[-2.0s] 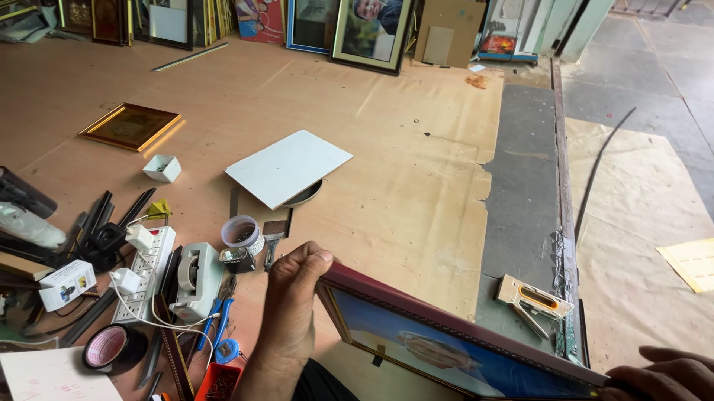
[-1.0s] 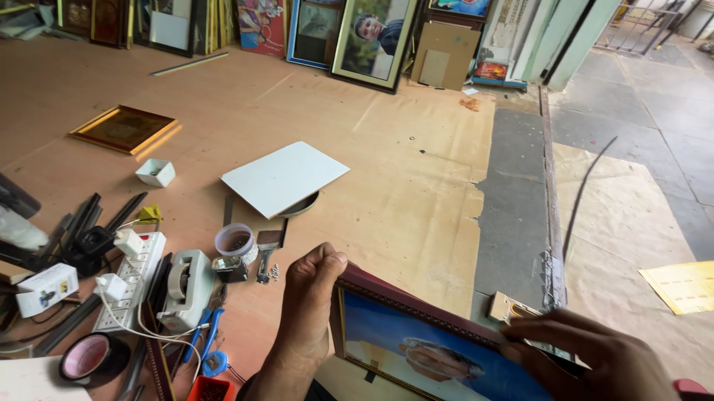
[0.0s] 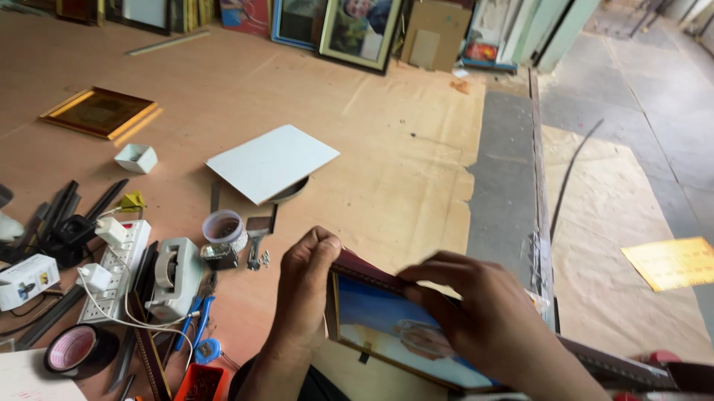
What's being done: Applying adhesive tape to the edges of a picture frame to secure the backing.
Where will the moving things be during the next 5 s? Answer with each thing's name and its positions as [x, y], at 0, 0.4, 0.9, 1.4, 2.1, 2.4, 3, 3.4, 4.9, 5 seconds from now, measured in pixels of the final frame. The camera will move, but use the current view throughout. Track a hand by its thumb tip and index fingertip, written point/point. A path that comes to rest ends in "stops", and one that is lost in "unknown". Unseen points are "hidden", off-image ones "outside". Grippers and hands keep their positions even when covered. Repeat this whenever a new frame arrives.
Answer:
maroon-edged framed portrait: [446, 340] [438, 325] [443, 325] [455, 324] [466, 314] [481, 316] [420, 290] [382, 284] [436, 347] [428, 348]
maroon adhesive tape roll: hidden hidden hidden hidden outside outside [581, 266] [411, 195] [291, 270] [293, 272]
left hand: [338, 240]/[339, 256] [343, 232]/[361, 214] [335, 227]/[351, 192] [340, 228]/[372, 245] [331, 213]/[344, 237] [345, 212]/[353, 217] [505, 269]/[469, 239] [401, 199]/[342, 181] [294, 278]/[285, 268] [294, 278]/[285, 270]
right hand: [409, 292]/[402, 276] [396, 274]/[389, 259] [363, 256]/[354, 244] [363, 261]/[379, 253] [569, 324]/[601, 306] [611, 331]/[647, 314] [569, 283]/[566, 273] [382, 246]/[400, 214] [629, 363]/[615, 365] unknown

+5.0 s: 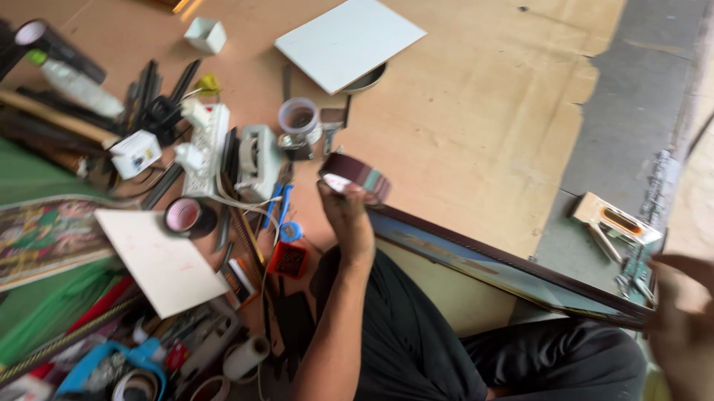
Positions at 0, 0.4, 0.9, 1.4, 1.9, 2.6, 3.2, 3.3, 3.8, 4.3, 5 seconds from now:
maroon-edged framed portrait: [496, 273] [479, 276] [447, 256] [449, 253] [453, 253] [522, 268] [525, 268] [525, 269] [528, 266] [497, 256] [524, 259]
maroon adhesive tape roll: [355, 180] [344, 175] [545, 276] hidden hidden hidden outside outside outside outside outside
left hand: [356, 187]/[346, 178] [342, 185]/[342, 183] [309, 196]/[339, 189] [349, 194]/[344, 190] [338, 186]/[351, 175] [407, 221]/[399, 192] [401, 230]/[390, 204] [401, 232]/[391, 206] [533, 293]/[543, 254] [675, 353]/outside [469, 242]/[448, 203]

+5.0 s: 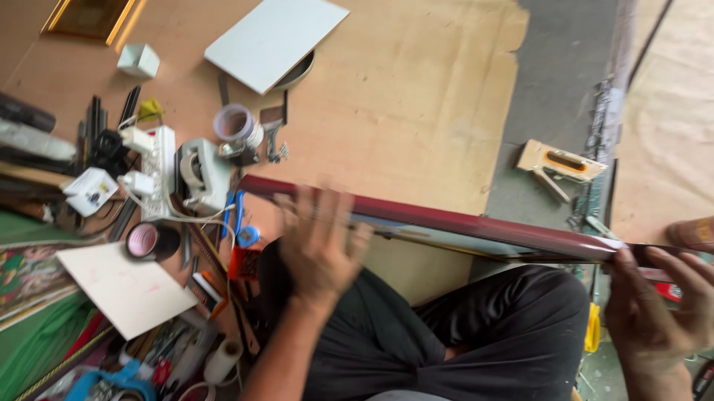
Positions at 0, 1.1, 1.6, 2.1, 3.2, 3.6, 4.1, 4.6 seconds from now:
maroon-edged framed portrait: [430, 231] [405, 236] [402, 236] [399, 237] [417, 242] [417, 242] [400, 237] [413, 238]
maroon adhesive tape roll: [658, 263] hidden hidden hidden [632, 276] [627, 276] hidden hidden
left hand: [370, 225]/[345, 189] [254, 187]/[255, 198] [256, 188]/[256, 201] [256, 188]/[258, 201] [264, 180]/[263, 198] [242, 182]/[266, 171] [239, 182]/[260, 150] [245, 175]/[274, 170]
right hand: [623, 267]/[621, 255] [590, 268]/[601, 261] [524, 259]/[530, 247] [470, 249]/[470, 238] [336, 211]/[333, 204] [297, 206]/[294, 199] [268, 194]/[252, 181] [277, 198]/[268, 177]

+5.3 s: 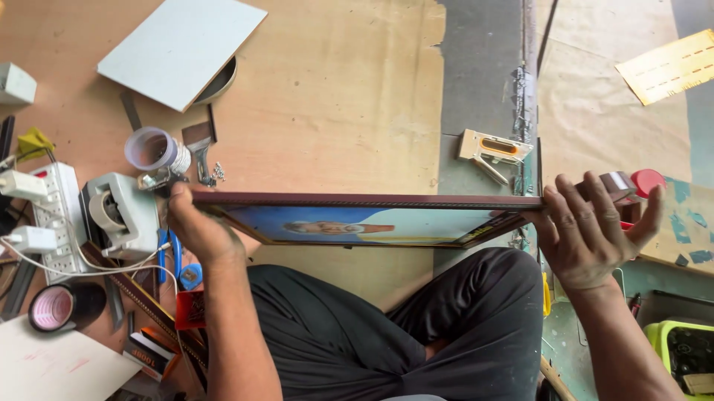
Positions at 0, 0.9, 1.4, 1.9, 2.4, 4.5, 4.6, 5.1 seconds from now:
maroon-edged framed portrait: [368, 221] [373, 227] [461, 171] [384, 218] [378, 219] [353, 229] [355, 231] [349, 226]
maroon adhesive tape roll: [608, 190] [558, 196] [417, 181] [157, 153] [182, 143] [493, 150] hidden hidden
left hand: [175, 191]/[200, 195] [414, 218]/[385, 198] [359, 181]/[332, 181] [182, 175]/[175, 158] [198, 163]/[178, 144] [194, 195]/[218, 175] stops
right hand: [523, 205]/[542, 188] [569, 205]/[582, 176] unknown

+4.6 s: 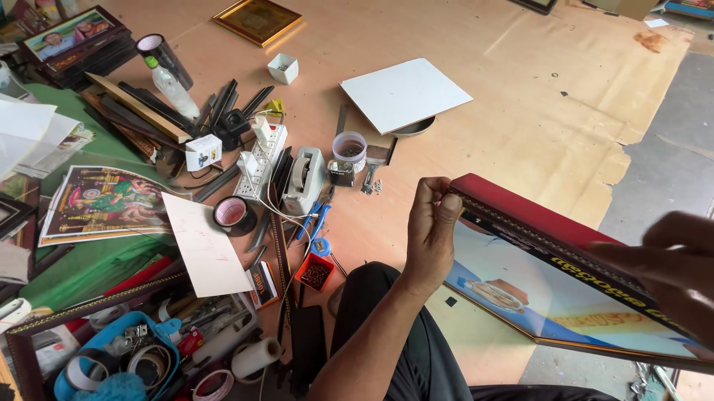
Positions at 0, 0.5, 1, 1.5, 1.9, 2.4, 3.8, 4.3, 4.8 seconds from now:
maroon-edged framed portrait: [563, 287] [559, 281] [559, 284] [555, 286] [554, 290] [601, 287] [618, 284] [613, 276] [595, 273]
left hand: [451, 197]/[461, 194] [449, 200]/[458, 197] [463, 194]/[469, 207] [462, 192]/[458, 168] [542, 253]/[541, 209] [531, 246]/[522, 212] [602, 293]/[627, 245] outside outside
right hand: [628, 274]/[607, 251] [602, 292]/[562, 244] [608, 288]/[565, 248] [575, 254]/[611, 280] [604, 281]/[560, 257] outside outside outside outside

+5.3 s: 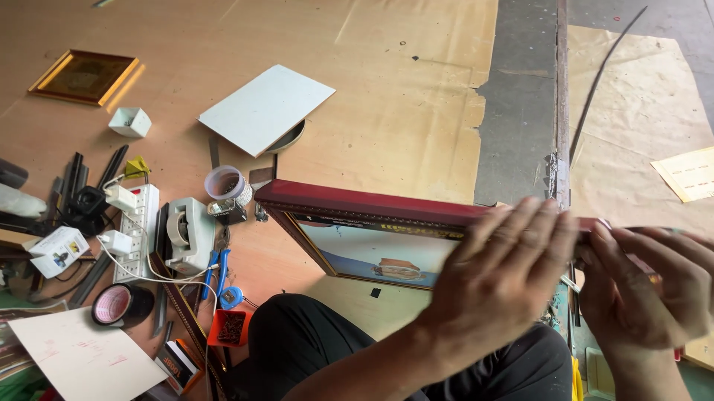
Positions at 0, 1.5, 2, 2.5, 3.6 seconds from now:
maroon-edged framed portrait: [413, 239] [399, 243] [390, 244] [386, 243] [393, 242]
maroon adhesive tape roll: [649, 251] [619, 266] [614, 260] [606, 252] [590, 255]
left hand: [556, 250]/[567, 212] [264, 187]/[260, 208] [259, 181]/[255, 201] stops
right hand: [589, 243]/[601, 226] [563, 253]/[563, 233] [489, 230]/[494, 215] [433, 221]/[429, 205] [360, 217]/[363, 212]

